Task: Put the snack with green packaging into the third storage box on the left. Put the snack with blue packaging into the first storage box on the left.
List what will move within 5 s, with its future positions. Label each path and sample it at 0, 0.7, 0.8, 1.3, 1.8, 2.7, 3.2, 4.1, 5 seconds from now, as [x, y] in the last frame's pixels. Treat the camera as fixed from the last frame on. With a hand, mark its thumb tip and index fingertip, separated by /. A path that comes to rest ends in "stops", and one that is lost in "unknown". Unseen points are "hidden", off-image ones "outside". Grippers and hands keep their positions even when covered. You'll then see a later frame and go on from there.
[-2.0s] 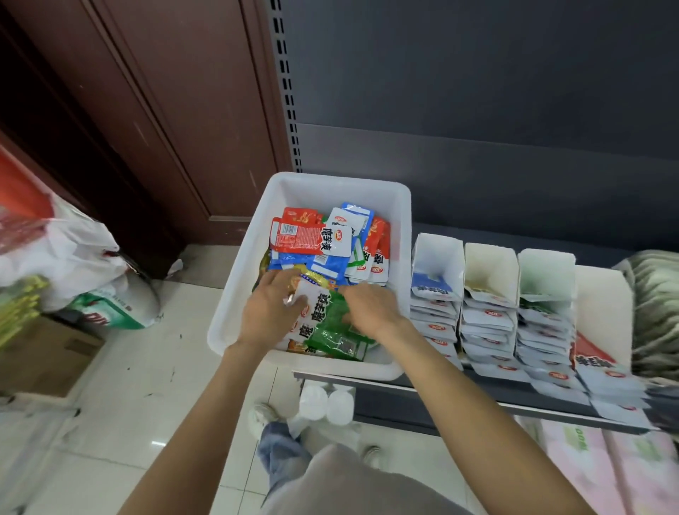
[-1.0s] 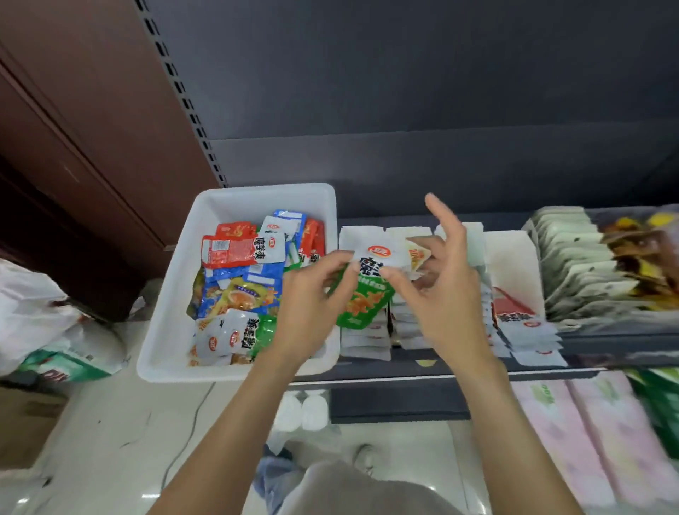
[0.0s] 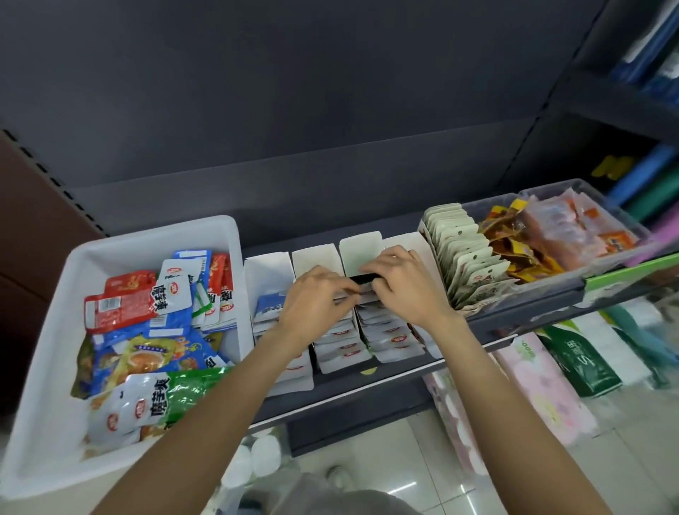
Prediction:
green snack packet: [165, 398] [170, 397] [165, 396] [107, 323] [232, 287] [363, 262] [361, 269] [361, 269] hidden
blue snack packet: hidden hidden hidden [130, 401] [130, 401] [130, 401] [167, 376] [145, 289] [264, 294]
left hand: [360, 291]/[363, 286] [157, 394]/[154, 360] [159, 390]/[155, 358] [137, 327]/[148, 311] [235, 294]/[242, 287] [355, 264]/[362, 252] [173, 356]/[177, 340] [133, 316]/[116, 296] [249, 287]/[258, 283]
right hand: [378, 274]/[361, 268] [186, 393]/[185, 363] [190, 395]/[175, 358] [136, 355]/[131, 322] [254, 281]/[261, 208] [388, 261]/[370, 251] [204, 338]/[191, 340] [183, 317]/[183, 299] [287, 287]/[281, 280]

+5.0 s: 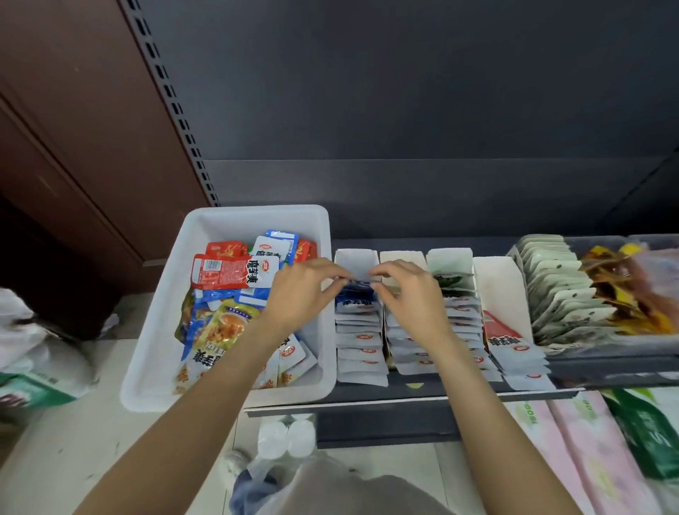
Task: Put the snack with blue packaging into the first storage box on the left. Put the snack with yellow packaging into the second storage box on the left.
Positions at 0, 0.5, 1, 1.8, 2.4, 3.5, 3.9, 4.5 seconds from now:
yellow snack packet: [217, 342] [217, 342] [230, 331] [216, 284] [421, 257] [404, 292] [404, 292] hidden
blue snack packet: [264, 331] [264, 331] [264, 331] [264, 331] [264, 331] [264, 331] [253, 322] [286, 288]
left hand: [345, 276]/[352, 273] [282, 293]/[287, 278] [238, 356]/[216, 311] [226, 281]/[210, 267] [410, 259]/[414, 238] [270, 290]/[270, 284] [250, 334]/[243, 299] [277, 296]/[279, 284]
right hand: [376, 284]/[373, 275] [330, 291]/[319, 280] [245, 332]/[238, 310] [250, 298]/[259, 278] [450, 252]/[446, 250] [326, 292]/[310, 284] [260, 342]/[280, 312] [290, 273]/[289, 240]

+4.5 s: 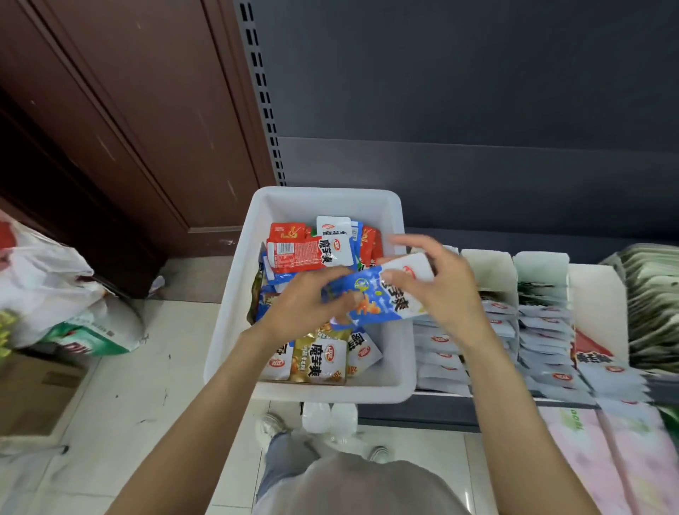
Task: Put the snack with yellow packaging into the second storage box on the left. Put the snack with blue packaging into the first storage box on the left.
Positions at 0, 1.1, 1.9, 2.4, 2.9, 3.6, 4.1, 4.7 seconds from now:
blue snack packet: [380, 290] [432, 286] [433, 286] [433, 286] hidden hidden hidden hidden
blue snack packet: [278, 358] [278, 358] [285, 334] [296, 326] [428, 224] [446, 259] [433, 285] [433, 285]
left hand: [363, 294]/[362, 280] [411, 281]/[418, 272] [291, 327]/[289, 300] [299, 324]/[301, 300] [401, 229]/[399, 229] [425, 256]/[427, 249] [386, 272]/[393, 259] [308, 286]/[306, 258]
right hand: [382, 273]/[387, 239] [469, 297]/[455, 289] [299, 319]/[283, 296] [311, 321]/[297, 285] [424, 242]/[430, 228] [465, 253]/[464, 242] [459, 272]/[442, 257] [328, 288]/[339, 246]

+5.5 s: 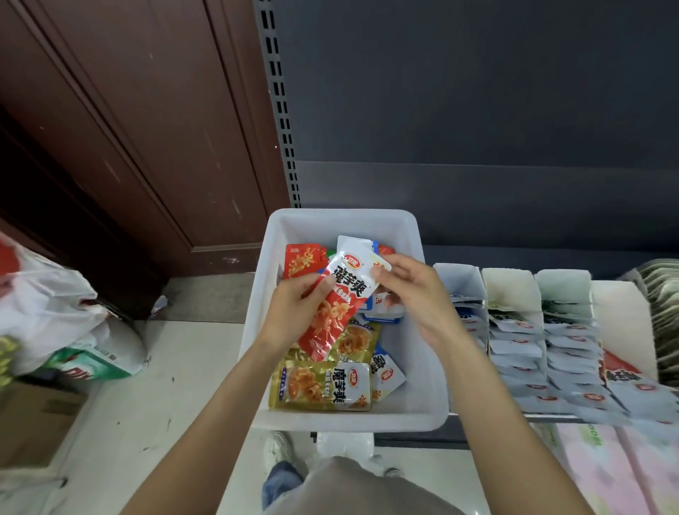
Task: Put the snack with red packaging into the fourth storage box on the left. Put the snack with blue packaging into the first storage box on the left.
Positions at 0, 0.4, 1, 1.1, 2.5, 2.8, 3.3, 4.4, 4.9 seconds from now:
red snack packet: [342, 297] [459, 312] outside [673, 367] [616, 361] [616, 361] hidden hidden hidden
blue snack packet: [359, 250] [359, 250] [359, 250] [359, 250] [348, 268] [351, 285] [427, 265] [455, 301] [459, 303]
blue snack packet: hidden [308, 292] [308, 292] [308, 292] [308, 292] [308, 292] [308, 292] [308, 292] [331, 287]
left hand: [333, 276]/[328, 297] [427, 322]/[433, 306] [639, 371]/[646, 351] [632, 374]/[633, 351] [316, 308]/[314, 283] [332, 278]/[333, 271] [407, 274]/[406, 248] [448, 302]/[450, 297] [319, 301]/[314, 277]
right hand: [371, 269]/[368, 263] [506, 296]/[508, 287] outside outside [343, 282]/[351, 258] [375, 295]/[370, 260] [451, 263]/[458, 246] [482, 291]/[474, 300] [360, 289]/[348, 269]

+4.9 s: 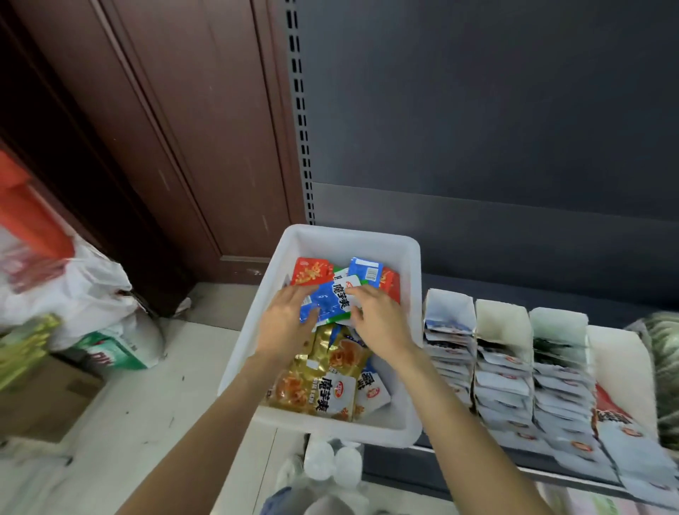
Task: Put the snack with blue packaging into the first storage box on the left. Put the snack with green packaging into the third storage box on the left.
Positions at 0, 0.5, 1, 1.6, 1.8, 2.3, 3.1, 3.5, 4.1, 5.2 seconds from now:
blue snack packet: [330, 299] [331, 311] [345, 285] [498, 278] [451, 306] [435, 310] [435, 310] hidden hidden hidden
green snack packet: hidden hidden [345, 336] [345, 336] [345, 336] [363, 332] [365, 284] [391, 302] [642, 323] [551, 339]
green snack packet: hidden hidden hidden [322, 317] [322, 317] [322, 317] [322, 317] [322, 317] [322, 317] [338, 311]
left hand: [315, 310]/[314, 287] [318, 322]/[324, 292] [332, 293]/[336, 293] [444, 328]/[447, 317] [444, 347]/[452, 346] [380, 313]/[376, 308] [293, 261]/[311, 266] [359, 313]/[364, 292] [550, 353]/[553, 319] [326, 327]/[324, 307]
right hand: [353, 303]/[345, 283] [353, 312]/[338, 290] [375, 271]/[384, 256] [530, 284]/[541, 275] [474, 302]/[472, 298] [437, 298]/[425, 285] [367, 290]/[367, 281] [399, 302]/[425, 279] outside [369, 308]/[360, 285]

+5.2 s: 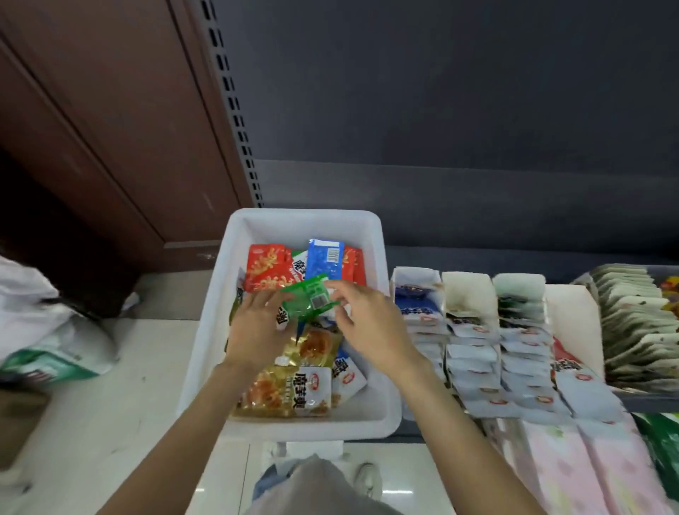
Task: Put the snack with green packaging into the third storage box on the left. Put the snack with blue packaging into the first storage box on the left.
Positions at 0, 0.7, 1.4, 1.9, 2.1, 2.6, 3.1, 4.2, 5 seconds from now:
green snack packet: [303, 301] [328, 278] [616, 284] [545, 283] [518, 309] [527, 310] [527, 310] hidden hidden
blue snack packet: [325, 262] [325, 262] [325, 262] [325, 262] [325, 262] [325, 262] [325, 262] [347, 306] [456, 271]
left hand: [293, 321]/[288, 299] [301, 282]/[298, 260] [477, 296]/[483, 277] [510, 339]/[522, 329] [502, 345]/[522, 341] [507, 320]/[504, 313] [288, 331]/[276, 302] [317, 306]/[319, 305] [415, 329]/[428, 326]
right hand: [337, 300]/[324, 276] [326, 283]/[330, 270] [661, 295]/[678, 295] [582, 278]/[571, 267] [543, 311]/[525, 305] [557, 324]/[523, 298] [360, 324]/[336, 304] [390, 283]/[382, 278] [511, 274]/[488, 257]

